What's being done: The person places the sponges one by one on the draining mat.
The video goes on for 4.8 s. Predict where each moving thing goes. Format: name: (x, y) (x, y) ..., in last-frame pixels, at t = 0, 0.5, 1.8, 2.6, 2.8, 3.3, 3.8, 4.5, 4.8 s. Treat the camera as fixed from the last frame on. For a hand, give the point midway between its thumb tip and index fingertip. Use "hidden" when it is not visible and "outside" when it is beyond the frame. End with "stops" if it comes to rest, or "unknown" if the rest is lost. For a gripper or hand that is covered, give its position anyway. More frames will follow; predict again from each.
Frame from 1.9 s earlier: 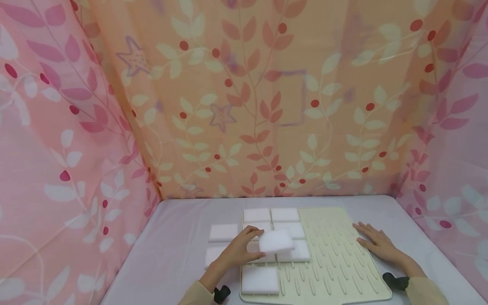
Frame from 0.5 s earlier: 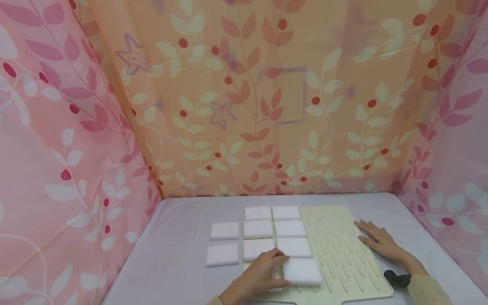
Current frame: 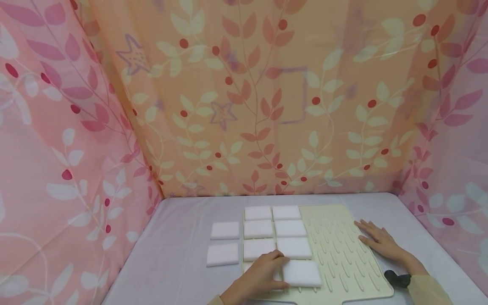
white rectangular sponge: (223, 254) (223, 254) (223, 254) (223, 254) (223, 253) (221, 252) (222, 244) (245, 234) (257, 232)
left hand: (290, 276) (290, 276) (234, 250) (215, 255) (214, 256) (210, 255) (211, 247) (234, 237) (246, 235)

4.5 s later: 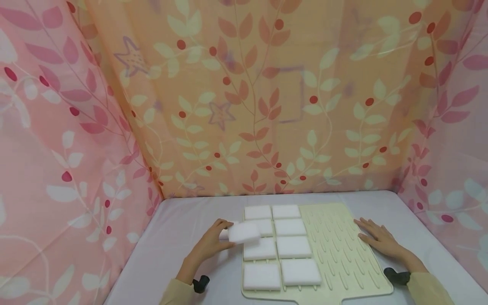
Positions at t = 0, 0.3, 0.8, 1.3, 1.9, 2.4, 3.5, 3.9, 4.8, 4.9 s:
white rectangular sponge: (244, 233) (256, 230) (275, 226) (288, 222) (299, 222) (312, 223) (323, 228) stops
left hand: (233, 236) (245, 234) (265, 230) (279, 225) (290, 225) (303, 225) (314, 230) (316, 229) (300, 225) (296, 225)

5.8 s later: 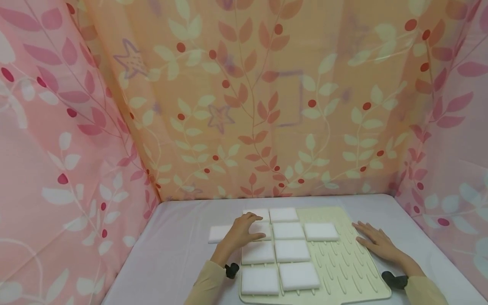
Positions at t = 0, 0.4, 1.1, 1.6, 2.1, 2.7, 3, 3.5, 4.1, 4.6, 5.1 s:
white rectangular sponge: (220, 233) (220, 233) (220, 233) (220, 233) (223, 232) (222, 230) (223, 226) (233, 221) (257, 226) (276, 230) (291, 234)
left hand: (263, 229) (247, 228) (226, 232) (213, 235) (212, 235) (212, 235) (213, 232) (222, 228) (247, 232) (266, 235) (281, 236)

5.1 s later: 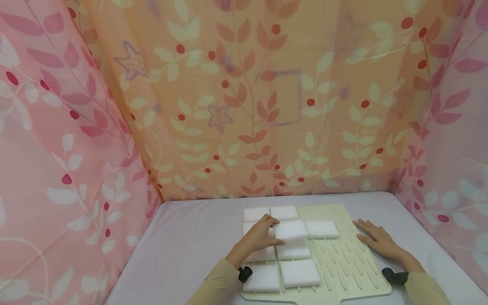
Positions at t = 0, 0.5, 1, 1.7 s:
white rectangular sponge: (290, 230) (306, 235) (322, 238) (332, 247)
left hand: (282, 234) (297, 238) (313, 241) (322, 249)

